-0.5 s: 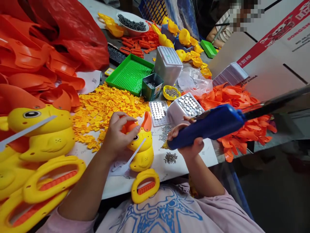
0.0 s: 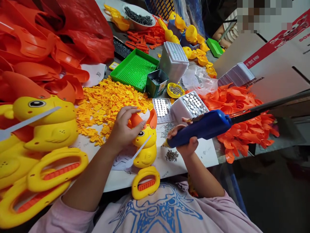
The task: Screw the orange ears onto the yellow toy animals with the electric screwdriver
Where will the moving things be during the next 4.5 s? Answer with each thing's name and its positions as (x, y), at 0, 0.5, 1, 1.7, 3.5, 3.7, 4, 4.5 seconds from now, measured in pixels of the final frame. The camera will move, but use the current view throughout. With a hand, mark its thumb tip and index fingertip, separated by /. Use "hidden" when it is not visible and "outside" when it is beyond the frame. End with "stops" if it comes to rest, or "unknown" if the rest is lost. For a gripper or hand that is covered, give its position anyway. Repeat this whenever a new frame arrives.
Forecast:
blue electric screwdriver: (200, 129) (236, 113) (208, 103) (208, 103) (218, 110) (217, 111) (219, 111) (219, 120)
right hand: (196, 138)/(184, 121) (251, 121)/(209, 105) (215, 107)/(185, 91) (213, 112)/(184, 93) (203, 127)/(184, 118) (197, 128)/(179, 123) (198, 128)/(179, 124) (238, 130)/(209, 108)

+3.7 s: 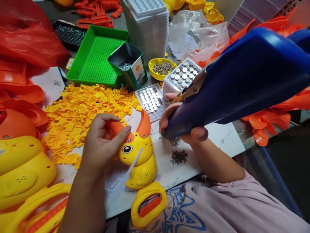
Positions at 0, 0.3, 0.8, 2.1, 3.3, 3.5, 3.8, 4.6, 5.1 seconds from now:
blue electric screwdriver: (235, 85) (238, 83) (243, 111) hidden (273, 110) hidden hidden hidden hidden
yellow toy duck with orange beak and loop handle: hidden (144, 169) (144, 171) (142, 169) (151, 164) (152, 164) (151, 165) (150, 166) (149, 167)

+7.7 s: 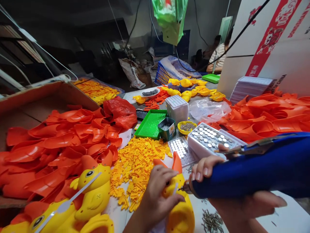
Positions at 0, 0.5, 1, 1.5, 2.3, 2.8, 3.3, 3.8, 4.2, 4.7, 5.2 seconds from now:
blue electric screwdriver: (252, 172) (262, 162) (273, 160) (245, 178) (228, 185) (221, 188) (228, 141) (214, 138) (232, 159) (233, 170) (235, 166)
yellow toy duck with orange beak and loop handle: (179, 210) (173, 217) (169, 209) (179, 226) (176, 230) (176, 230) (171, 219) (173, 217) (175, 216) (179, 221) (178, 221)
left hand: (180, 193)/(177, 175) (168, 174)/(162, 174) (141, 175)/(144, 160) (160, 175)/(149, 156) (161, 173)/(151, 161) (161, 172)/(152, 161) (157, 165)/(149, 152) unknown
right hand: (292, 217)/(216, 166) outside/(234, 162) outside/(251, 142) outside/(256, 145) (263, 180)/(223, 188) (231, 170)/(205, 192) (221, 162)/(205, 158) (197, 160)/(192, 164) (254, 163)/(216, 146) (252, 167)/(217, 139) (286, 182)/(221, 145)

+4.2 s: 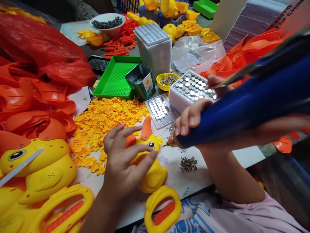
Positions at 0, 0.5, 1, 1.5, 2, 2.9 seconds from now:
blue electric screwdriver: (245, 107) (249, 126) (246, 119) (243, 117) (243, 115) (232, 118)
yellow toy duck with orange beak and loop handle: (153, 175) (157, 176) (157, 176) (156, 177) (154, 173) (156, 181)
left hand: (152, 148)/(149, 149) (158, 153)/(160, 155) (158, 153)/(161, 154) (157, 152)/(164, 150) (137, 132)/(129, 118) (148, 139)/(135, 119)

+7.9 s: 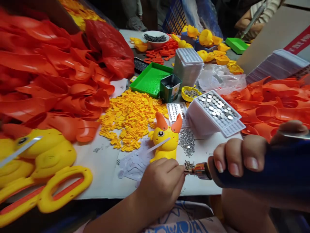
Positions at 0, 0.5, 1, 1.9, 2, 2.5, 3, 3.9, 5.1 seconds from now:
blue electric screwdriver: (269, 170) hidden hidden (274, 111) (268, 112) (257, 115) (245, 110) (267, 111) (242, 108)
yellow toy duck with orange beak and loop handle: (165, 154) (165, 154) (165, 154) (161, 161) (161, 161) (161, 163) (162, 162) (164, 163) (168, 163)
left hand: (185, 172)/(186, 175) (184, 172)/(178, 181) (183, 169)/(179, 177) (159, 116)/(156, 120) (159, 117)/(156, 121) (161, 118)/(158, 122) (161, 119)/(159, 123) (157, 119)/(154, 124) (160, 124)/(158, 126)

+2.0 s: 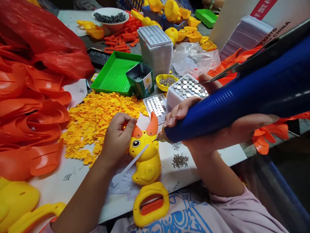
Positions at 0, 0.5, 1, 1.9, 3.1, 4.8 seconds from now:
blue electric screwdriver: (240, 98) (228, 103) (210, 105) (239, 95) (207, 101) (165, 93)
yellow toy duck with orange beak and loop handle: (147, 168) (148, 170) (147, 169) (151, 168) (155, 168) (153, 167)
left hand: (134, 120)/(132, 124) (136, 121)/(134, 126) (137, 122)/(135, 127) (132, 123)/(131, 128) (137, 128)/(135, 130) (140, 132)/(136, 138)

